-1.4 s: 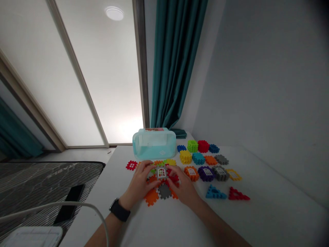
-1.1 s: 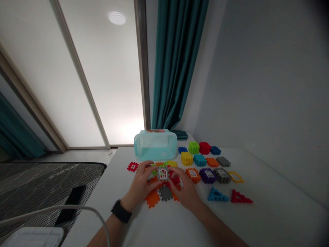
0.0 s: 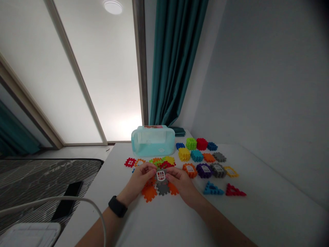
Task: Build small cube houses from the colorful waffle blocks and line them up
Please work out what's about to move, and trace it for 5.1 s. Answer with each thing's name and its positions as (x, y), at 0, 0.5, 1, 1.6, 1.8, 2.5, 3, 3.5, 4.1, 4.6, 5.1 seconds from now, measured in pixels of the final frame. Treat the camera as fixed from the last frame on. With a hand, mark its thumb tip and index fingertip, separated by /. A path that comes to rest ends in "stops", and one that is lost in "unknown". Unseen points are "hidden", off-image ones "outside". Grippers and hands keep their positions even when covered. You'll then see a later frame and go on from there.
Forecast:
gray waffle tile with white window: (161, 176) (162, 173) (161, 173) (162, 172) (163, 173) (164, 171) (164, 172) (164, 171) (166, 172) (182, 172) (221, 166)
left hand: (157, 170)/(156, 171) (154, 165)/(155, 168) (157, 170)/(156, 170) (160, 172)/(161, 173) (161, 175)/(161, 172) (161, 179)/(162, 169) (160, 178)/(160, 164) (160, 178)/(159, 165) (162, 179)/(160, 167) (174, 179)/(175, 167) (201, 179)/(207, 174)
right hand: (164, 175)/(162, 175) (166, 172)/(165, 171) (166, 171)/(165, 172) (169, 174)/(167, 174) (170, 175)/(166, 175) (167, 178)/(164, 165) (167, 178)/(165, 164) (168, 178)/(165, 163) (169, 178)/(165, 172) (184, 177)/(179, 171) (220, 172)/(216, 166)

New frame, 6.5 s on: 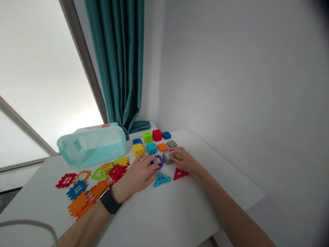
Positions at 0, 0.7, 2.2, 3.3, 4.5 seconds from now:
gray waffle tile with white window: (168, 156) (168, 156) (160, 160) stops
solid orange waffle tile: (100, 188) (100, 188) (100, 188) (100, 188) (94, 192)
left hand: (157, 173)/(160, 170) (156, 173)/(159, 170) (86, 192)/(94, 184) (71, 214)/(84, 194) (89, 203)/(86, 188)
right hand: (173, 160)/(170, 157) (173, 161)/(169, 157) (112, 184)/(105, 184) (106, 201)/(96, 199) (98, 201)/(90, 189)

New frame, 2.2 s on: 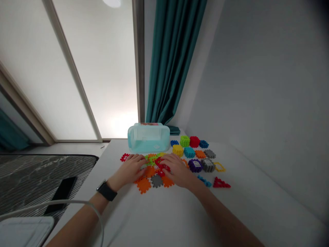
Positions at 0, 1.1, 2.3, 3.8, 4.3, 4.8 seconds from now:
solid orange waffle tile: (150, 172) (150, 172) (151, 171) (156, 167) (156, 175) (153, 167)
left hand: (145, 169)/(149, 166) (131, 181)/(140, 171) (149, 177)/(148, 165) (149, 175)/(150, 167) (150, 181)/(155, 167) (149, 173)/(150, 162)
right hand: (164, 169)/(158, 167) (156, 181)/(150, 177) (155, 178)/(152, 167) (163, 169)/(160, 165) (160, 170)/(160, 168) (162, 174)/(157, 167)

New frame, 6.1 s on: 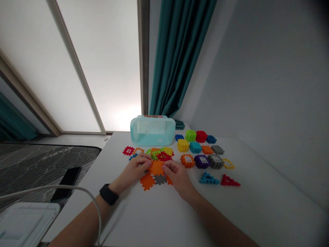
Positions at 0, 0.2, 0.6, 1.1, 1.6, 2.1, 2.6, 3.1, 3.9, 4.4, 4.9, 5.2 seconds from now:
solid orange waffle tile: (157, 168) (157, 168) (157, 167) (157, 167) (157, 164) (157, 166) (158, 166) (158, 165) (179, 156) (200, 151) (211, 146) (208, 147)
left hand: (152, 162)/(152, 169) (152, 162)/(151, 170) (153, 163)/(153, 167) (154, 171)/(155, 162) (154, 172)/(151, 167) (154, 174)/(154, 160) (154, 173)/(155, 161) (155, 171)/(155, 159) (175, 163)/(175, 152) (197, 158)/(197, 147) (195, 151)/(199, 144) (193, 150)/(197, 144)
right hand: (161, 166)/(161, 169) (161, 166)/(161, 170) (162, 168)/(161, 169) (166, 170)/(160, 169) (161, 174)/(160, 163) (162, 174)/(159, 164) (163, 174)/(160, 164) (164, 172)/(161, 163) (187, 162)/(182, 156) (211, 156)/(206, 153) (218, 148)/(218, 147) (215, 150)/(214, 148)

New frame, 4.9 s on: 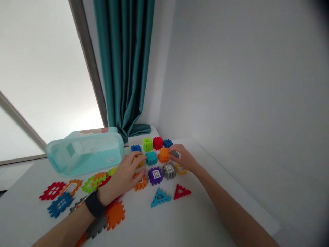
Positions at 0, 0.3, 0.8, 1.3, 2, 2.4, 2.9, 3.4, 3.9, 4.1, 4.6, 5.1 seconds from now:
left hand: (143, 169)/(147, 159) (141, 168)/(146, 159) (142, 168)/(146, 158) (142, 169)/(147, 159) (142, 169)/(147, 159) (142, 170)/(147, 163) (138, 174)/(143, 170) (102, 184)/(106, 182) (87, 209)/(89, 200) (90, 212)/(91, 200) (85, 209)/(90, 205) (92, 208)/(96, 206)
right hand: (170, 156)/(169, 154) (169, 157)/(168, 155) (169, 159)/(168, 157) (169, 159)/(168, 158) (170, 158)/(168, 157) (170, 157)/(168, 155) (157, 168)/(153, 166) (131, 180)/(125, 180) (105, 200)/(98, 194) (103, 205)/(97, 198) (106, 200)/(98, 199) (108, 201)/(98, 197)

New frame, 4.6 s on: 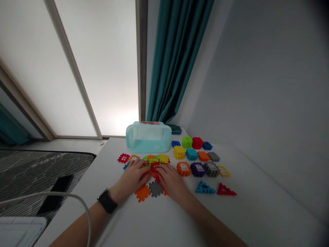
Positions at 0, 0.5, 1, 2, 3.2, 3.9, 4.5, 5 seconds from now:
left hand: (148, 175)/(150, 174) (152, 177)/(153, 176) (151, 174)/(152, 174) (152, 172)/(149, 170) (154, 183)/(154, 170) (152, 178)/(151, 166) stops
right hand: (160, 175)/(155, 172) (163, 176)/(155, 171) (163, 179)/(155, 174) (162, 173)/(161, 176) (161, 176)/(159, 169) (163, 178)/(158, 172) stops

